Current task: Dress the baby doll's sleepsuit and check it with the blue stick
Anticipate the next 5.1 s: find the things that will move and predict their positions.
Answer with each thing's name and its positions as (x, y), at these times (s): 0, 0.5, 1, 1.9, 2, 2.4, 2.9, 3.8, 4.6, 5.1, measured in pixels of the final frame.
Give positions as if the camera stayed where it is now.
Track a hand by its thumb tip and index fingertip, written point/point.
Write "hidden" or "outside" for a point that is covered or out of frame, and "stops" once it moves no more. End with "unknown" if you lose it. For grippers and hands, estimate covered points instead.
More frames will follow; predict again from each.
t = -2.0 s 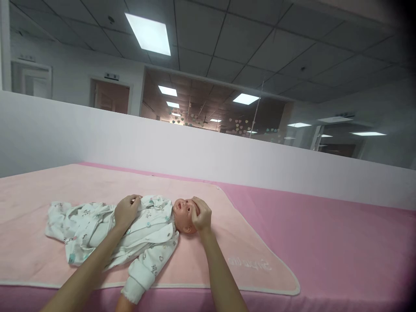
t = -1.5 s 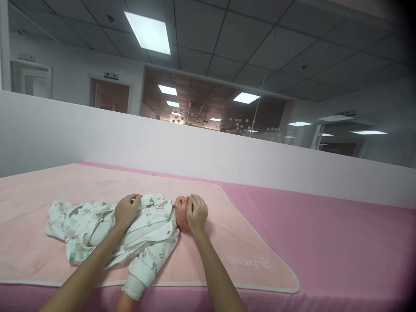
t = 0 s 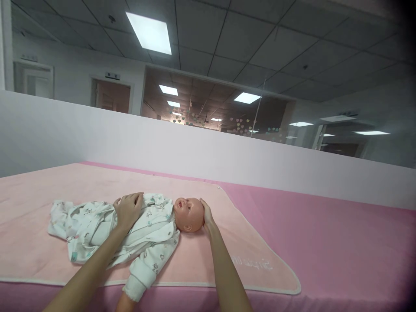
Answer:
blue-capped pen-like stick: hidden hidden hidden (167, 191) (164, 190) (185, 215) (193, 245) (203, 249) stops
left hand: (141, 196)/(144, 194) (155, 203)/(156, 203) (158, 195)/(160, 200) (157, 197)/(160, 197) (159, 199)/(161, 198) (164, 211)/(166, 208) (164, 211)/(166, 208) (162, 218)/(166, 209) (160, 212)/(163, 210) (161, 215)/(163, 211)
right hand: (201, 197)/(188, 202) (201, 197)/(188, 202) (204, 199)/(198, 201) (186, 192)/(184, 195) (184, 193)/(182, 194) (200, 220)/(197, 224) (195, 238)/(189, 226) (165, 215)/(162, 212) (164, 215)/(160, 213) (165, 216)/(160, 218)

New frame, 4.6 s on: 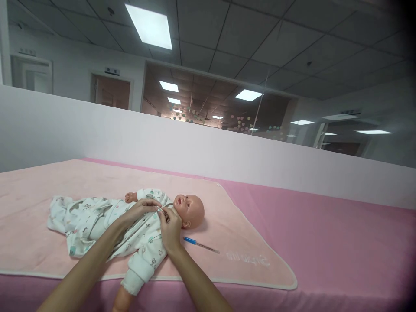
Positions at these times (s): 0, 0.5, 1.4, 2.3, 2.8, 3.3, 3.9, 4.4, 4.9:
left hand: (159, 208)/(162, 206) (160, 211)/(162, 207) (146, 211)/(151, 208) (146, 219)/(148, 215) (145, 217)/(148, 210) (145, 216)/(147, 211) (144, 214)/(149, 208) (144, 213)/(149, 208) (139, 206)/(144, 197)
right hand: (163, 211)/(159, 209) (163, 212)/(159, 214) (150, 218)/(144, 212) (151, 214)/(150, 214) (151, 212)/(150, 211) (150, 212)/(148, 213) (146, 217)/(147, 206) (146, 214)/(146, 209) (146, 215)/(139, 204)

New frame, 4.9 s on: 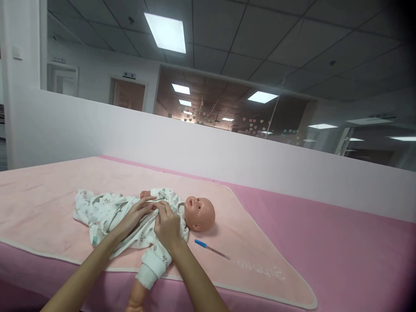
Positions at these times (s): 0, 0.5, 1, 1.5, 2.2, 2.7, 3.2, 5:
left hand: (154, 205)/(158, 197) (144, 205)/(147, 201) (140, 224)/(146, 215) (140, 222)/(145, 215) (141, 222)/(147, 214) (142, 223)/(145, 213) (139, 214)/(139, 207) outside
right hand: (159, 214)/(153, 203) (150, 222)/(147, 217) (150, 214)/(147, 214) (147, 219)/(144, 220) (147, 217)/(145, 217) (145, 217)/(146, 216) (151, 211)/(153, 214) (164, 207)/(163, 207)

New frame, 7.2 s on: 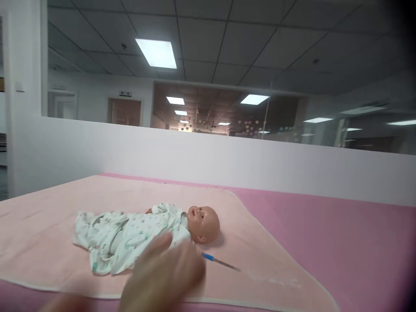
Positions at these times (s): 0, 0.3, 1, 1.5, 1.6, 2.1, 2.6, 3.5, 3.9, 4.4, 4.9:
blue-capped pen-like stick: (220, 262) (220, 262) (218, 246) (216, 184) (213, 190) (208, 191) (208, 196) (212, 254) stops

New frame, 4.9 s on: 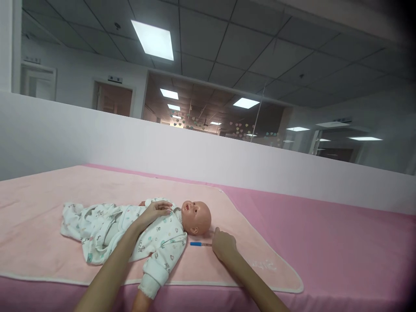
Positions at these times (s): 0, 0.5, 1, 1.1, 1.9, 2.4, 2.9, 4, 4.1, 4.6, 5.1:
left hand: (172, 213)/(173, 206) (168, 211)/(172, 200) (169, 211)/(171, 199) (169, 211)/(171, 200) (168, 210)/(169, 196) (167, 210)/(169, 202) (167, 210)/(168, 204) (156, 217)/(160, 210) (156, 215)/(158, 209) (155, 216)/(160, 206) (155, 216)/(159, 210)

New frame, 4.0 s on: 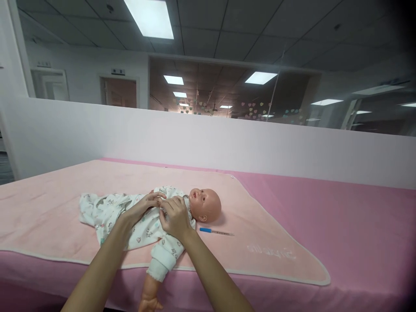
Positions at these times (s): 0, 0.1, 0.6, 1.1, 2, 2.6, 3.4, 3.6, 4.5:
left hand: (162, 204)/(166, 198) (162, 202)/(164, 197) (162, 203)/(167, 194) (161, 203)/(166, 197) (150, 210)/(155, 203) (145, 212)/(152, 202) (146, 208)/(151, 200) (146, 209)/(150, 201) (180, 206)/(183, 202)
right hand: (162, 209)/(159, 205) (162, 208)/(160, 206) (162, 207)/(161, 208) (163, 206)/(163, 203) (165, 207)/(166, 210) (142, 214)/(142, 212) (147, 210)/(148, 205) (150, 209)/(151, 207) (236, 234)/(232, 239)

